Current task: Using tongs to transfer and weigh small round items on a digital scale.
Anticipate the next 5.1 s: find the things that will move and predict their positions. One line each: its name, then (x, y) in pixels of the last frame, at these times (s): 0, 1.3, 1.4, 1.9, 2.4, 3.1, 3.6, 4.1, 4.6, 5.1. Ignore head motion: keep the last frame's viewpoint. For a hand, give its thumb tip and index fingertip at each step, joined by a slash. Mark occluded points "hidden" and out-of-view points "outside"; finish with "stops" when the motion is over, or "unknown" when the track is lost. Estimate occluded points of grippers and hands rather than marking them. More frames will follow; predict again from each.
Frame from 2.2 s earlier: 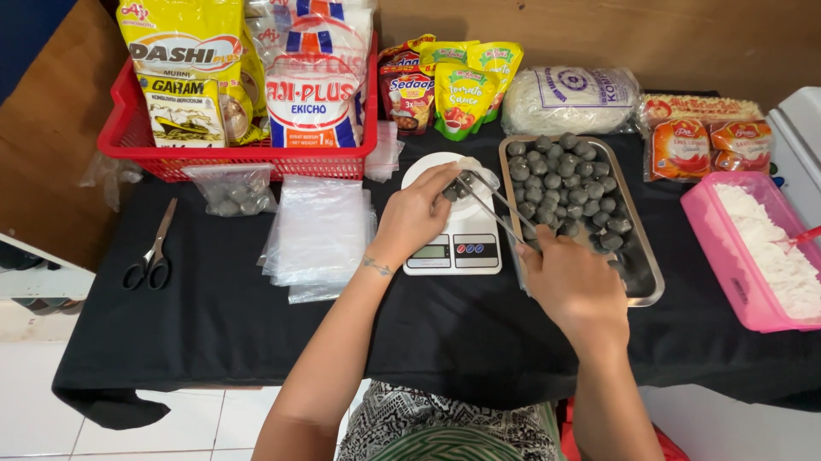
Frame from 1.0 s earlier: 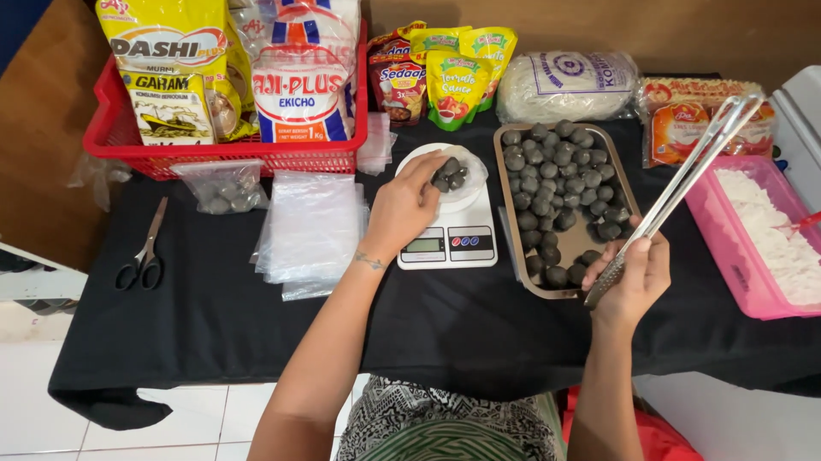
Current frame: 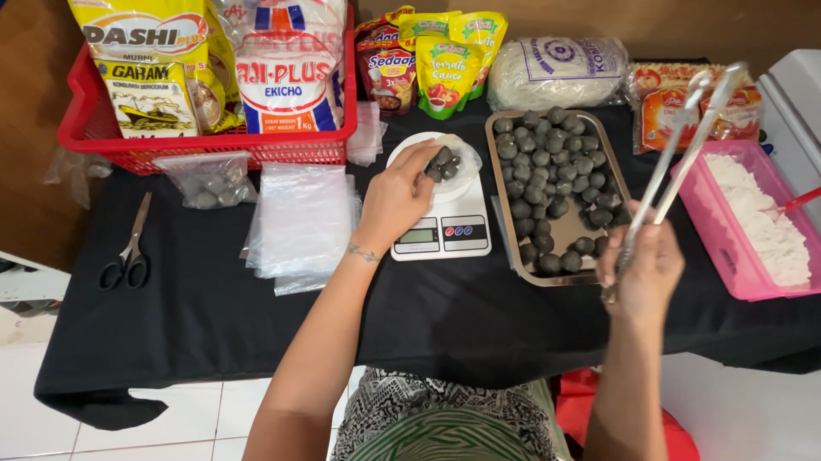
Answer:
metal tongs: (667, 182) (666, 279) (667, 278) (670, 272) (631, 233) (532, 218) (497, 210) (493, 209) (488, 209) (500, 210)
dark gray ball: hidden (603, 248) (603, 248) (602, 246) (578, 170) (468, 163) (439, 155) stops
right hand: (660, 221)/(636, 205) (693, 312)/(717, 288) (692, 309)/(717, 290) (691, 300)/(715, 281) (651, 273)/(671, 256) (553, 258)/(568, 234) (526, 243)/(540, 222) (507, 237)/(525, 219) (495, 230)/(516, 209) (515, 248)/(540, 225)

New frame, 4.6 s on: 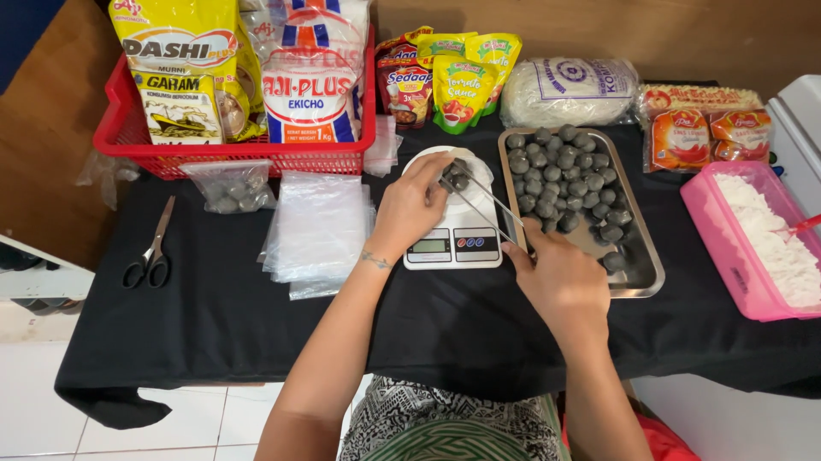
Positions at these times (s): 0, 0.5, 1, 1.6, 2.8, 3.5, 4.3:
metal tongs: (502, 223) (513, 223) (623, 235) (633, 249) (595, 262) (593, 256) (557, 240)
dark gray ball: hidden hidden hidden hidden (548, 215) (547, 209) (501, 180)
right hand: (508, 243)/(529, 223) (527, 261)/(552, 240) (631, 287)/(654, 266) (643, 299)/(668, 284) (606, 294)/(627, 286) (605, 291)/(624, 282) (575, 282)/(592, 263)

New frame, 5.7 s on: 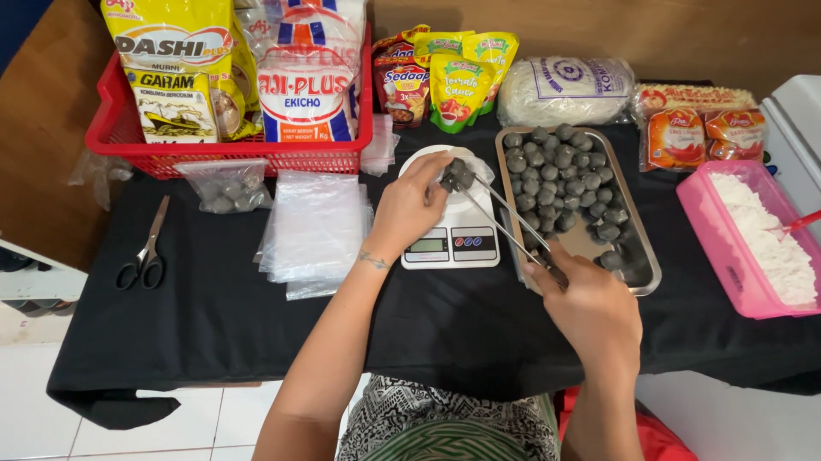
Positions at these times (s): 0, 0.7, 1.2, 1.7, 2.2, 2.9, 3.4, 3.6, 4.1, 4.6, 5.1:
metal tongs: (512, 227) (507, 226) (506, 229) (506, 228) (589, 216) (622, 237) (600, 239) (591, 241) (582, 239) (577, 235) (575, 235)
dark gray ball: (457, 168) (456, 169) (456, 179) stops
right hand: (533, 267)/(550, 249) (524, 262)/(544, 248) (520, 266)/(540, 250) (522, 267)/(547, 246) (599, 285)/(626, 254) (632, 290)/(658, 270) (613, 282)/(635, 271) (604, 279)/(625, 268) (594, 264)/(613, 256) (588, 259)/(607, 250) (585, 258)/(605, 248)

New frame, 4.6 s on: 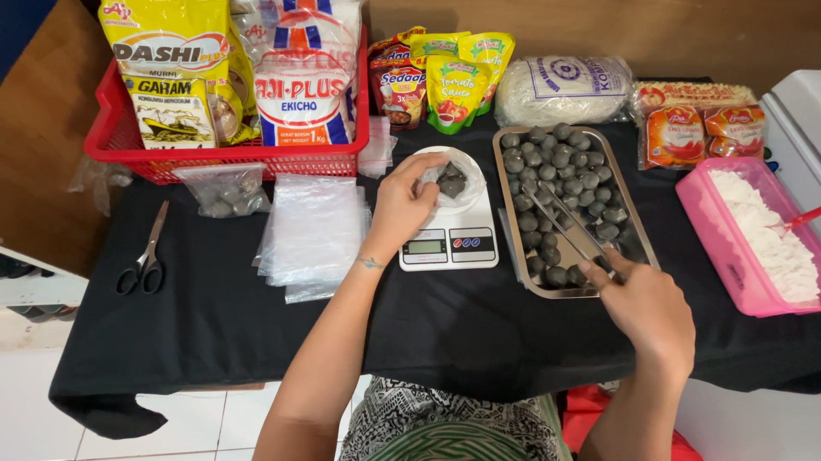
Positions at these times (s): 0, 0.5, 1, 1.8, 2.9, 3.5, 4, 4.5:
metal tongs: (575, 236) (573, 235) (574, 234) (582, 222) (506, 226) (509, 222) stops
dark gray ball: (530, 187) (528, 188) (529, 187) (532, 162) (450, 174) stops
right hand: (586, 259)/(606, 250) (583, 258)/(604, 248) (584, 258)/(603, 248) (594, 260)/(616, 248) (531, 260)/(545, 242) (535, 258)/(549, 259) (534, 257)/(553, 240) (539, 258)/(559, 241)

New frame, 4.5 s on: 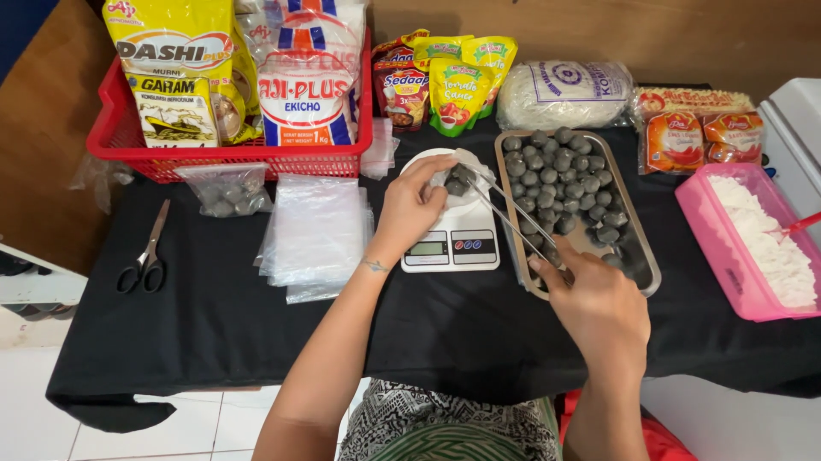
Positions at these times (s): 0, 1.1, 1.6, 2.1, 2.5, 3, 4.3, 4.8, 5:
metal tongs: (518, 225) (639, 246) (625, 252) (614, 252) (596, 253) (590, 249) (596, 242) (595, 236) (573, 231)
dark gray ball: hidden hidden hidden (547, 202) (547, 202) (547, 201) (555, 191) (550, 176) (521, 173)
right hand: (542, 262)/(561, 245) (653, 293)/(678, 276) (635, 291)/(659, 278) (626, 288)/(647, 279) (608, 285)/(627, 275) (601, 280)/(624, 272) (608, 278)/(627, 268) (607, 277)/(629, 261) (589, 276)/(608, 254)

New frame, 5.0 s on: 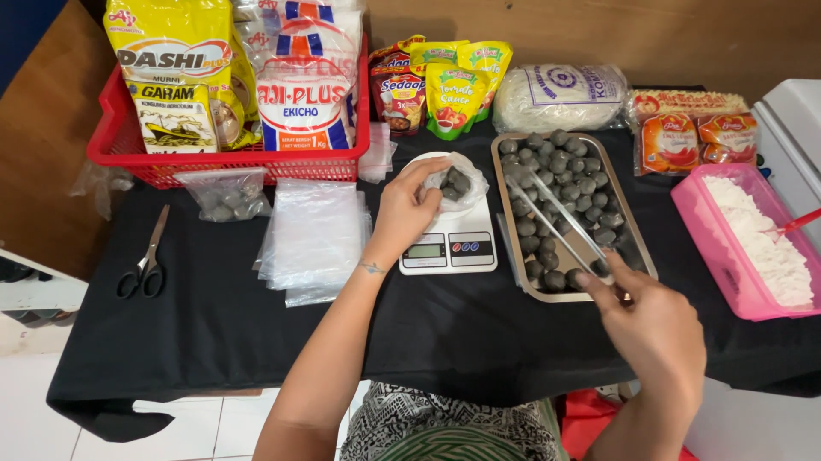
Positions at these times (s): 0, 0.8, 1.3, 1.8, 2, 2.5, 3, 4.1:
metal tongs: (568, 232) (505, 228) (499, 230) (497, 228) (496, 223) (501, 222) (608, 198) (595, 204)
dark gray ball: (516, 174) (448, 182) stops
right hand: (584, 275)/(604, 254) (526, 263)/(542, 242) (511, 258)/(528, 237) (510, 251)/(527, 230) (512, 246)/(531, 225) (510, 256)/(535, 232) (611, 255)/(631, 242) (593, 232)/(613, 227)

